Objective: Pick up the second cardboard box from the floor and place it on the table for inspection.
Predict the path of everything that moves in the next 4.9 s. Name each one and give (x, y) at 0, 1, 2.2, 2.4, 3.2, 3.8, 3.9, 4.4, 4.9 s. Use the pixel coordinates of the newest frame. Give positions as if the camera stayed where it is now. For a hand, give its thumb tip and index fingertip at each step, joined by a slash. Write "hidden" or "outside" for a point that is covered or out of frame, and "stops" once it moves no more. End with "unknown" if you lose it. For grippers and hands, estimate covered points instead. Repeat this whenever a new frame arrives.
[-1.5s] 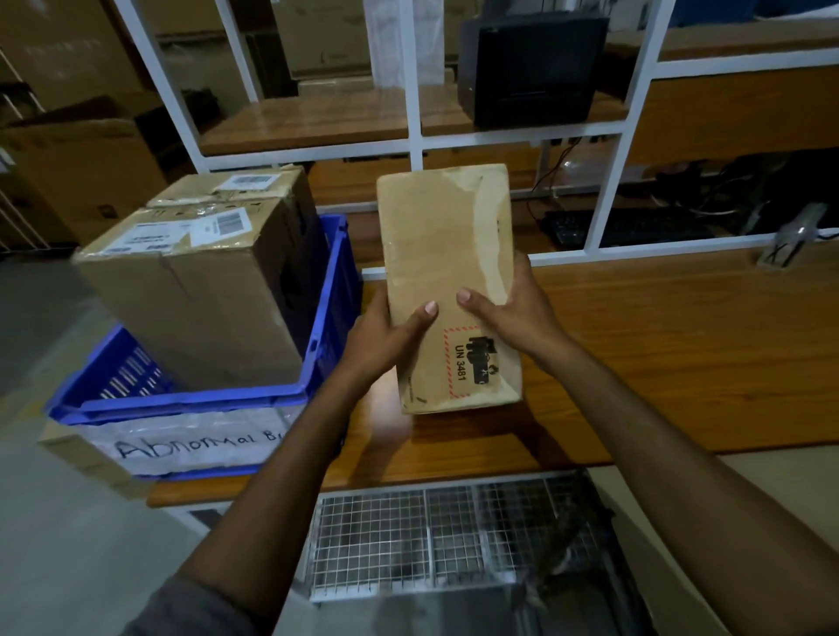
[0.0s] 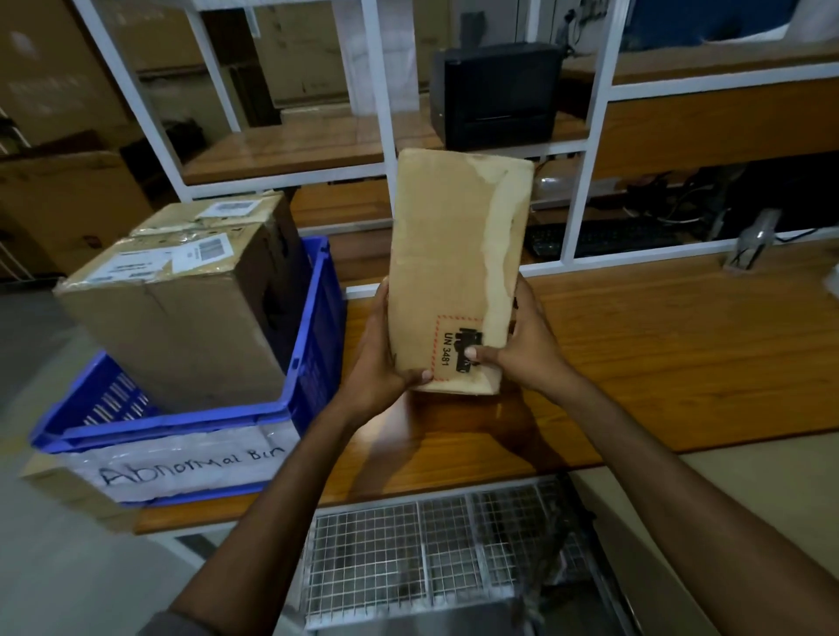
taped PICO cardboard box: (458, 269) (445, 318) (441, 330) (438, 319) (433, 290) (438, 281) (437, 268) (427, 302) (436, 328)
left hand: (431, 372)/(383, 282) (429, 341)/(373, 284) (390, 224)/(394, 243) (422, 255)/(383, 242) (417, 313)/(387, 286) (424, 383)/(390, 296) (420, 369)/(387, 283) (456, 337)/(429, 279) (420, 331)/(406, 319)
right hand: (462, 350)/(498, 270) (534, 213)/(523, 215) (468, 224)/(489, 224) (453, 245)/(479, 223) (445, 302)/(480, 272) (464, 380)/(486, 284) (467, 366)/(490, 277) (469, 317)/(483, 305) (484, 313)/(482, 314)

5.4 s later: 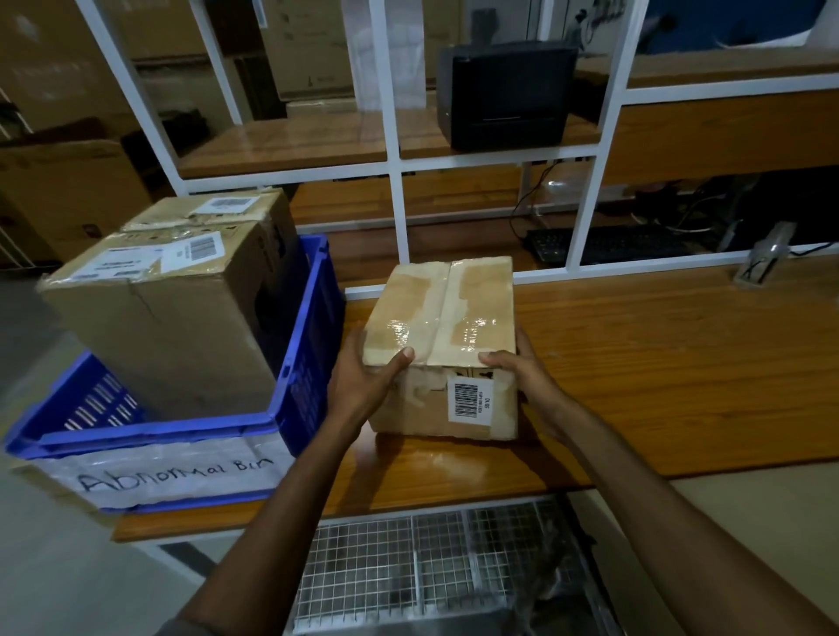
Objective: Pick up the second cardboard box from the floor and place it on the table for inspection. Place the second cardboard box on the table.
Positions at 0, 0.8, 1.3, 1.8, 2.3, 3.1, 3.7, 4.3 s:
taped PICO cardboard box: (443, 344) (393, 303) (391, 304) (383, 316) stops
taped PICO cardboard box: (38, 465) (38, 465) (38, 465) (38, 465) (38, 465) (38, 465) (38, 465) (85, 433)
left hand: (408, 345)/(363, 318) (359, 346)/(355, 305) (356, 349)/(354, 314) (256, 365)/(260, 337) outside outside outside (90, 439)/(86, 450)
right hand: (475, 359)/(492, 319) (430, 338)/(439, 291) (428, 340)/(433, 293) (351, 339)/(368, 301) outside/(4, 413) outside (48, 370)/(59, 362) (114, 410)/(129, 389)

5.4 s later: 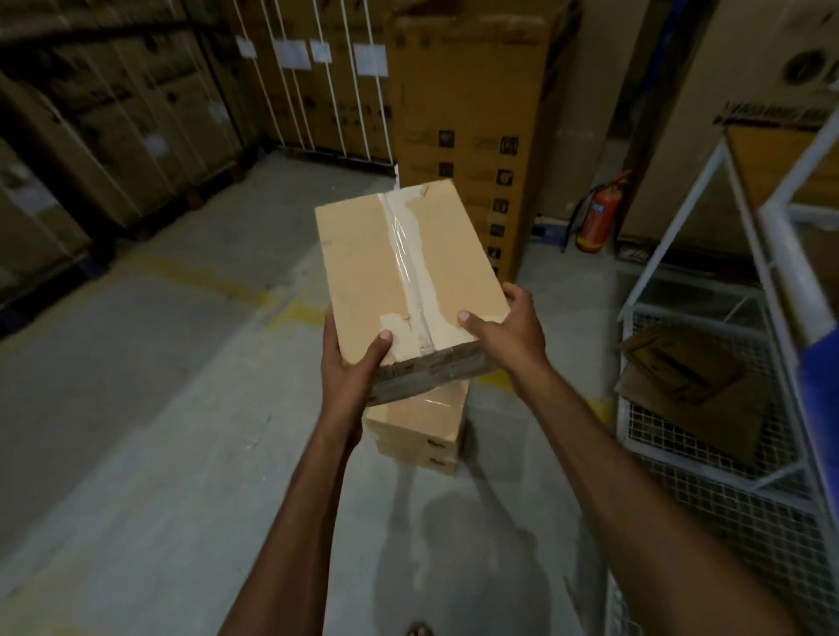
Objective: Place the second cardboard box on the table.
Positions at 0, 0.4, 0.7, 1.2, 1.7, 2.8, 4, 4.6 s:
taped PICO cardboard box: (410, 286) (546, 404) hidden hidden hidden hidden hidden hidden
left hand: (388, 335)/(349, 303) (454, 578)/(316, 428) unknown
right hand: (464, 313)/(500, 287) (630, 489)/(723, 444) unknown

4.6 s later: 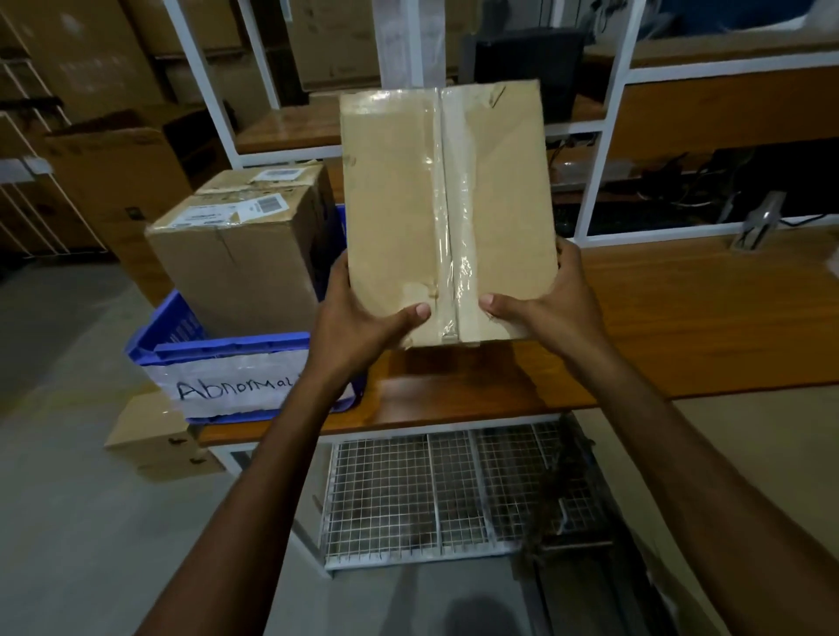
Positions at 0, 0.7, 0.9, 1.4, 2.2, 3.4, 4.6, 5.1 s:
taped PICO cardboard box: (448, 216) (459, 191) (468, 226) (477, 194) (468, 222) (454, 315) (454, 239) (462, 238)
left hand: (429, 305)/(356, 238) (410, 250)/(339, 136) (406, 217)/(320, 123) (425, 246)/(342, 94) (424, 244)/(407, 161) (429, 294)/(369, 261) (419, 287)/(355, 215) (418, 251)/(383, 162)
right hand: (483, 295)/(552, 228) (509, 246)/(567, 148) (527, 213)/(610, 121) (520, 262)/(631, 98) (523, 258)/(547, 147) (481, 288)/(530, 243) (492, 299)/(505, 214) (517, 258)/(531, 195)

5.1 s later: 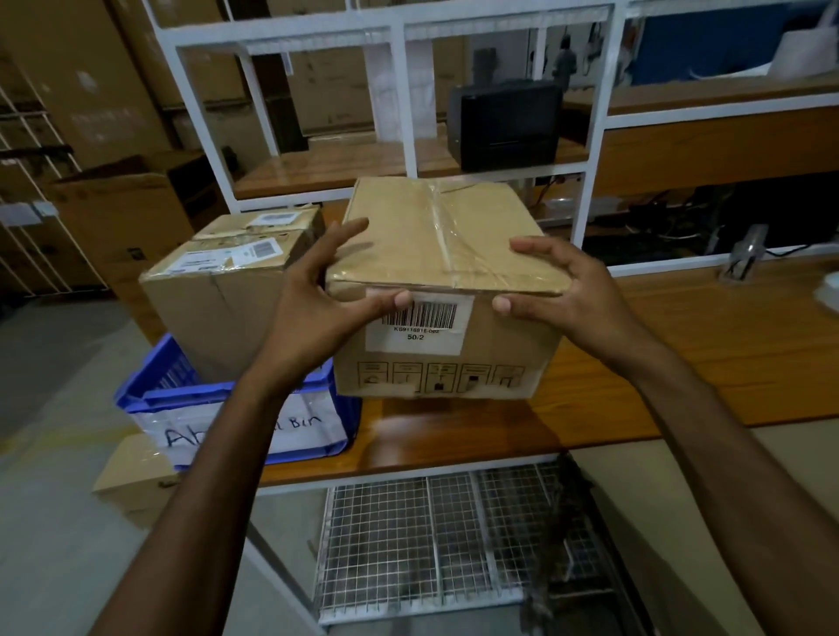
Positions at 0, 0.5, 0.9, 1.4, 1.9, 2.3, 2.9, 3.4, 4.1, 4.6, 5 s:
taped PICO cardboard box: (446, 286) (456, 286) (455, 297) (447, 337) (440, 336) (446, 341) (431, 371) (460, 372) (439, 358) (453, 312) (472, 318)
left hand: (402, 300)/(368, 216) (407, 309)/(339, 198) (407, 306)/(349, 236) (415, 352)/(368, 267) (425, 353)/(371, 271) (421, 387)/(382, 291) (425, 368)/(360, 306) (423, 270)/(397, 251) (421, 332)/(380, 281) (431, 355)/(392, 305) (449, 402)/(405, 289)
right hand: (499, 305)/(512, 242) (502, 271)/(567, 201) (490, 320)/(540, 235) (476, 329)/(530, 258) (472, 368)/(505, 260) (497, 310)/(537, 248) (510, 324)/(508, 308) (493, 263)/(517, 271) (452, 311)/(482, 289) (472, 338)/(494, 321) (484, 354)/(533, 285)

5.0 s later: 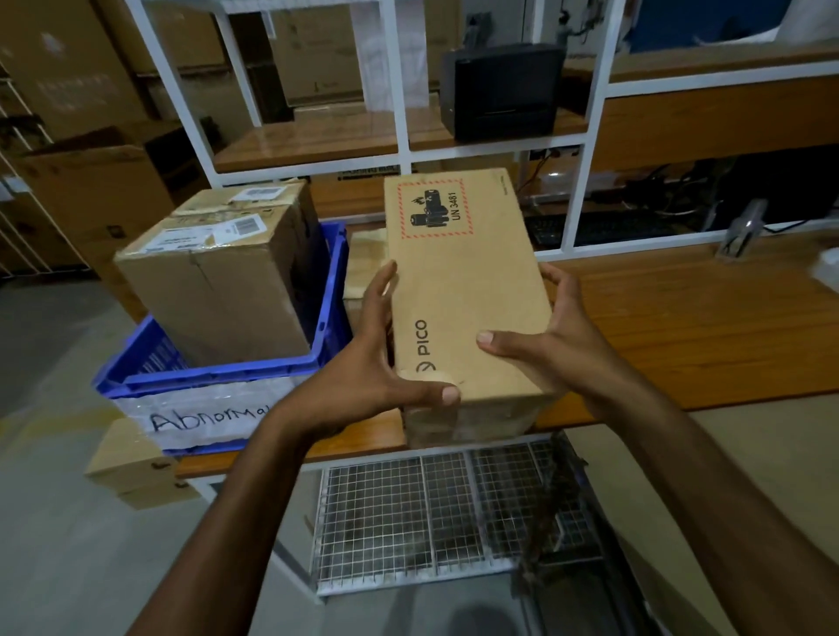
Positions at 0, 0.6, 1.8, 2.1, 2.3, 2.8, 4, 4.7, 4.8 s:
taped PICO cardboard box: (468, 299) (485, 343) (451, 318) (450, 319) (459, 300) (453, 318) (439, 306) (447, 292) (449, 297)
left hand: (445, 388)/(397, 269) (438, 309)/(435, 264) (429, 339)/(381, 277) (435, 383)/(384, 302) (444, 374)/(379, 257) (429, 303)/(391, 231) (414, 286)/(361, 261) (415, 305)/(373, 273) (415, 305)/(378, 275)
right hand: (480, 337)/(532, 264) (533, 312)/(518, 250) (459, 316)/(504, 260) (476, 370)/(497, 283) (488, 312)/(520, 255) (488, 310)/(514, 233) (470, 285)/(503, 244) (470, 310)/(499, 237) (470, 306)/(501, 246)

